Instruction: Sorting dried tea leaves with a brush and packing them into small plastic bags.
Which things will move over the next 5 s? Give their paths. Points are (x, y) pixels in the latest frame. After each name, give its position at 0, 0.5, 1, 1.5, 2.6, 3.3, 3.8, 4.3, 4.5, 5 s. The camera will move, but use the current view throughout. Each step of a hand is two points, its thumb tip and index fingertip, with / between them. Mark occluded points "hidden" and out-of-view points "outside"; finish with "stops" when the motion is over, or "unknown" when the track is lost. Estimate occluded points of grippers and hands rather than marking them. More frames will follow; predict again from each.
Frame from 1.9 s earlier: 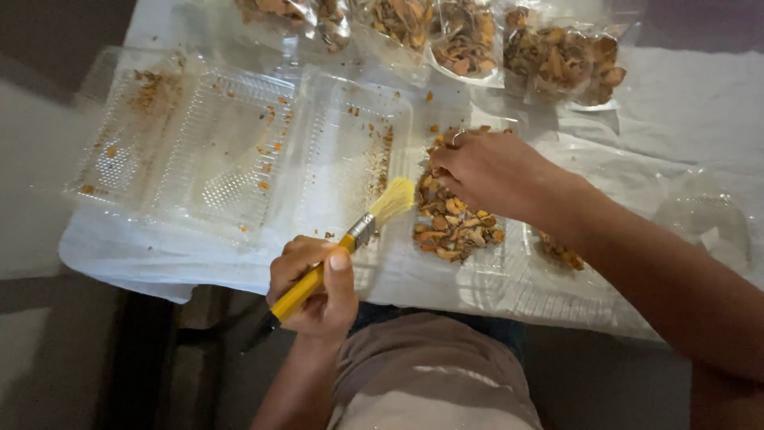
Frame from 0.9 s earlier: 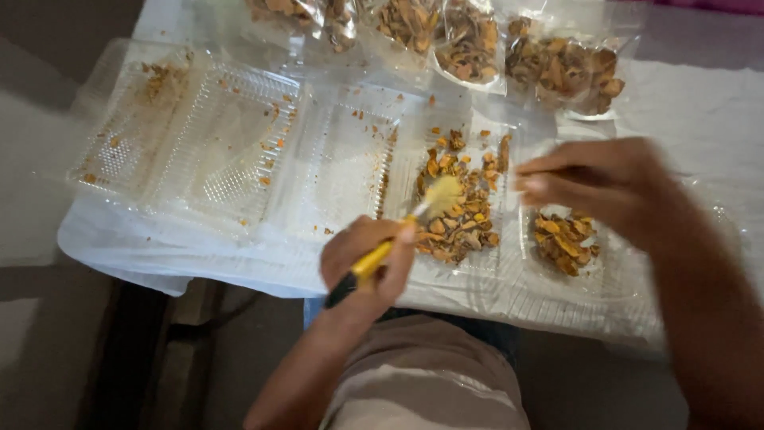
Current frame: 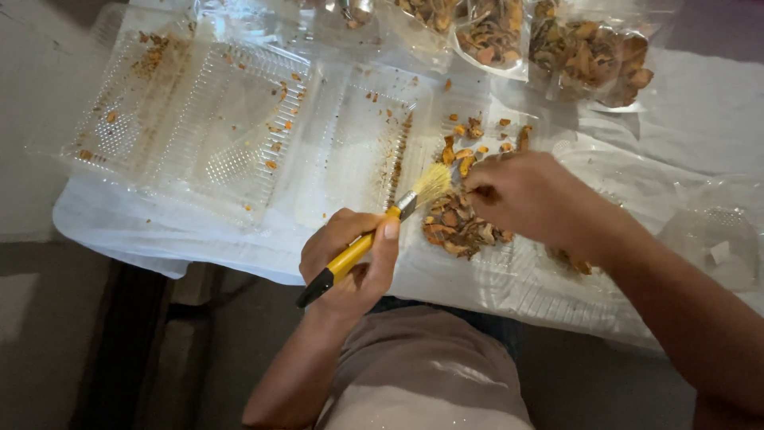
yellow-handled paintbrush: (372, 235) (396, 238) (430, 235) (370, 236) (409, 230) (437, 233) (380, 230) (364, 224) (360, 222) (366, 226)
pinch of dried tea leaves: (469, 191) (500, 164) (521, 166) hidden hidden hidden hidden hidden hidden hidden
pinch of dried tea leaves: hidden hidden hidden hidden (500, 171) (511, 148) (599, 214) hidden hidden hidden
left hand: (394, 221)/(385, 229) (412, 232)/(404, 234) (442, 232)/(443, 247) (385, 224)/(379, 231) (421, 231)/(410, 232) (446, 235)/(440, 247) (390, 224)/(385, 224) (368, 217)/(362, 219) (369, 218)/(360, 218) (373, 223)/(364, 224)
right hand: (467, 195)/(466, 197) (511, 182)/(503, 156) (533, 174)/(516, 167) (585, 214)/(618, 223) (501, 176)/(488, 166) (519, 163)/(506, 156) (611, 212)/(596, 211) (511, 191)/(493, 155) (469, 201)/(441, 150) (483, 207)/(468, 192)

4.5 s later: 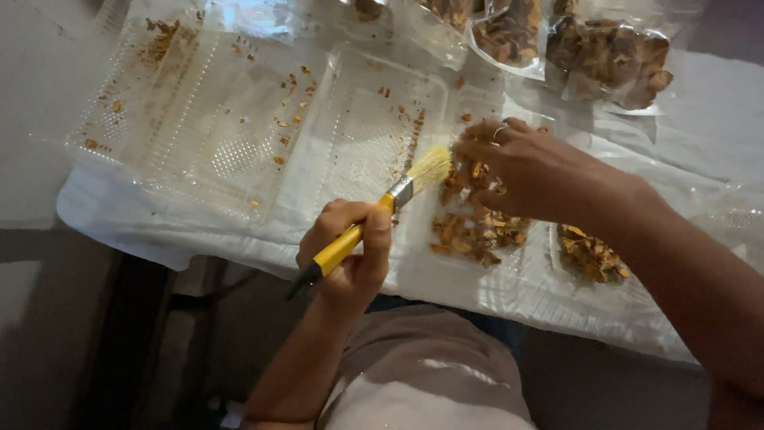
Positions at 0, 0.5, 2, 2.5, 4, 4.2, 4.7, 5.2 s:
yellow-handled paintbrush: (371, 220) (377, 225) (382, 222) (369, 218) (392, 226) (397, 225) (392, 226) (389, 226)
left hand: (380, 217)/(370, 216) (385, 221)/(375, 222) (397, 211)/(392, 213) (382, 208)/(373, 209) (412, 213)/(406, 216) (419, 213)/(408, 213) (408, 212)/(403, 214) (406, 212)/(399, 216)
right hand: (479, 201)/(453, 147) (494, 207)/(479, 192) (609, 243)/(611, 225) (453, 204)/(455, 169) (632, 235)/(639, 214) (613, 217)/(622, 203) (482, 244)/(475, 191) (485, 214)/(491, 223)

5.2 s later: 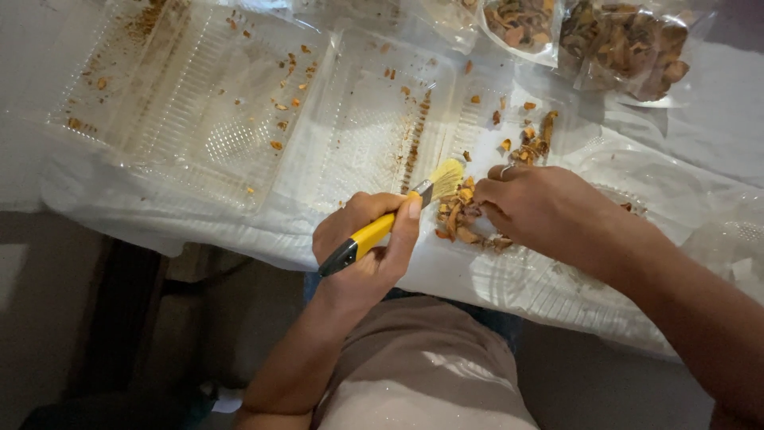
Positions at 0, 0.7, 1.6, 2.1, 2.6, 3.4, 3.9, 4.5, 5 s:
yellow-handled paintbrush: (392, 217) (421, 222) (384, 214) (378, 212) (376, 213) (434, 230) (443, 222) (396, 221) (409, 221)
pinch of dried tea leaves: (475, 205) (534, 154) (609, 236) hidden hidden hidden hidden hidden hidden
pinch of dried tea leaves: hidden hidden (461, 210) (461, 210) (463, 216) (530, 174) (526, 166) (604, 200) hidden
left hand: (410, 203)/(403, 207) (435, 223)/(417, 229) (400, 203)/(392, 205) (389, 202)/(379, 206) (391, 201)/(383, 202) (451, 231)/(440, 249) (458, 214)/(451, 219) (417, 206)/(411, 208) (430, 209)/(423, 209)
right hand: (489, 206)/(495, 215) (547, 154)/(536, 145) (615, 233)/(611, 232) (481, 239)/(467, 171) (464, 235)/(458, 195) (530, 191)/(507, 178) (534, 182)/(519, 160) (619, 202)/(607, 196) (611, 229)/(620, 215)

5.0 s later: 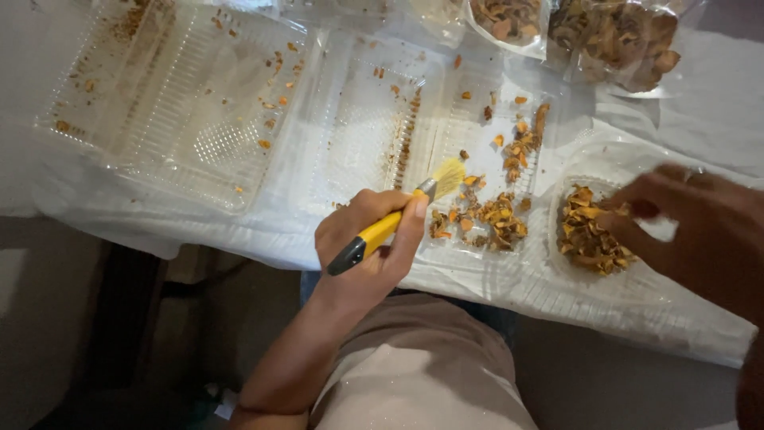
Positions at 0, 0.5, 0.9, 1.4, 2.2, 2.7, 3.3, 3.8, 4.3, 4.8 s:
yellow-handled paintbrush: (396, 216) (411, 218) (408, 216) (407, 214) (389, 214) (413, 220) (430, 210) (442, 223) (385, 203) (383, 194)
pinch of dried tea leaves: hidden hidden (480, 214) (474, 208) (498, 177) (530, 155) (532, 156) (535, 142) (614, 219) hidden
left hand: (418, 205)/(411, 204) (429, 209)/(419, 209) (426, 207)/(414, 204) (426, 204)/(417, 204) (403, 207)/(393, 205) (430, 213)/(425, 240) (442, 204)/(438, 211) (460, 223)/(435, 234) (404, 190)/(398, 193) (402, 187)/(392, 180)
right hand: (603, 221)/(612, 207) (516, 153)/(517, 125) (522, 183)/(505, 160) (484, 212)/(470, 195) (500, 191)/(486, 179) (515, 166)/(500, 150) (517, 169)/(498, 153) (528, 142)/(518, 128) (636, 233)/(602, 209) (462, 223)/(475, 135)

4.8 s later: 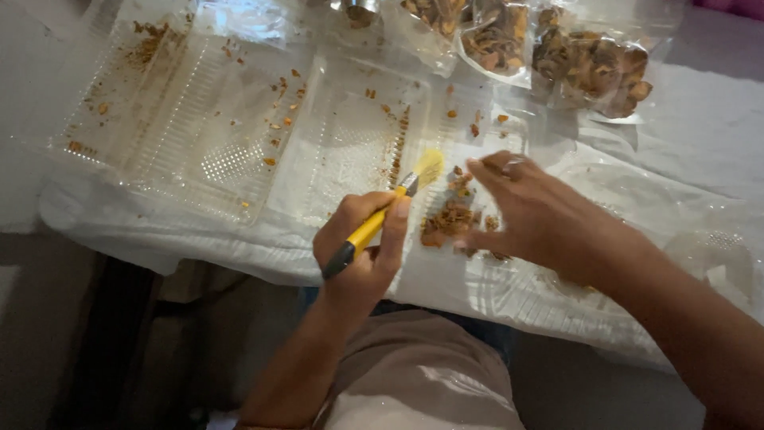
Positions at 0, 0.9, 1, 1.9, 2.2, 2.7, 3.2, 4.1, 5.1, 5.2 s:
yellow-handled paintbrush: (383, 214) (382, 216) (384, 216) (419, 219) (431, 219) (396, 217) (411, 235) (390, 236) (372, 231) (372, 229)
pinch of dried tea leaves: (452, 221) (478, 232) (473, 233) (512, 170) (512, 177) (604, 201) hidden hidden hidden hidden
left hand: (401, 207)/(392, 201) (399, 206)/(392, 203) (400, 209)/(393, 201) (434, 212)/(430, 209) (448, 209)/(441, 212) (416, 205)/(412, 211) (430, 227)/(425, 228) (407, 229)/(401, 226) (388, 221)/(382, 219) (389, 220)/(383, 218)
right hand: (456, 241)/(468, 159) (478, 256)/(468, 198) (474, 252)/(467, 220) (527, 168)/(508, 153) (515, 173)/(495, 164) (612, 205)/(593, 192) (529, 251)/(530, 201) (503, 181)/(513, 184) (488, 200)/(455, 180) (493, 177)/(470, 144)

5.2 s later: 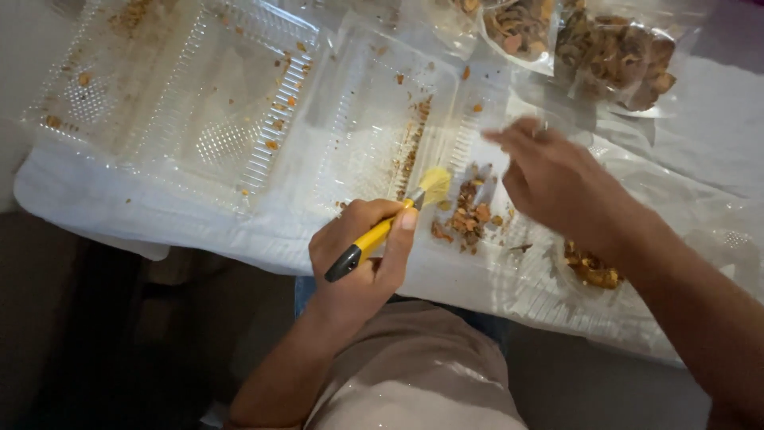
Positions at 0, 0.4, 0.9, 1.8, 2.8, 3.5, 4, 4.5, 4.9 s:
yellow-handled paintbrush: (387, 225) (389, 227) (385, 224) (381, 223) (395, 243) (444, 255) (397, 236) (407, 230) (415, 225)
pinch of dried tea leaves: (469, 220) (469, 220) (460, 231) (483, 223) (508, 199) (541, 161) (628, 219) hidden hidden
left hand: (406, 215)/(398, 213) (406, 218)/(400, 213) (401, 216)/(395, 211) (397, 215)/(394, 209) (411, 239)/(397, 231) (460, 256)/(444, 254) (414, 226)/(413, 223) (424, 222)/(418, 216) (432, 221)/(422, 211)
right hand: (509, 170)/(485, 133) (479, 208)/(466, 173) (444, 248)/(449, 204) (481, 238)/(473, 198) (513, 206)/(498, 193) (544, 174)/(535, 161) (632, 223)/(617, 211) (601, 206)/(591, 174) (520, 180)/(500, 161)

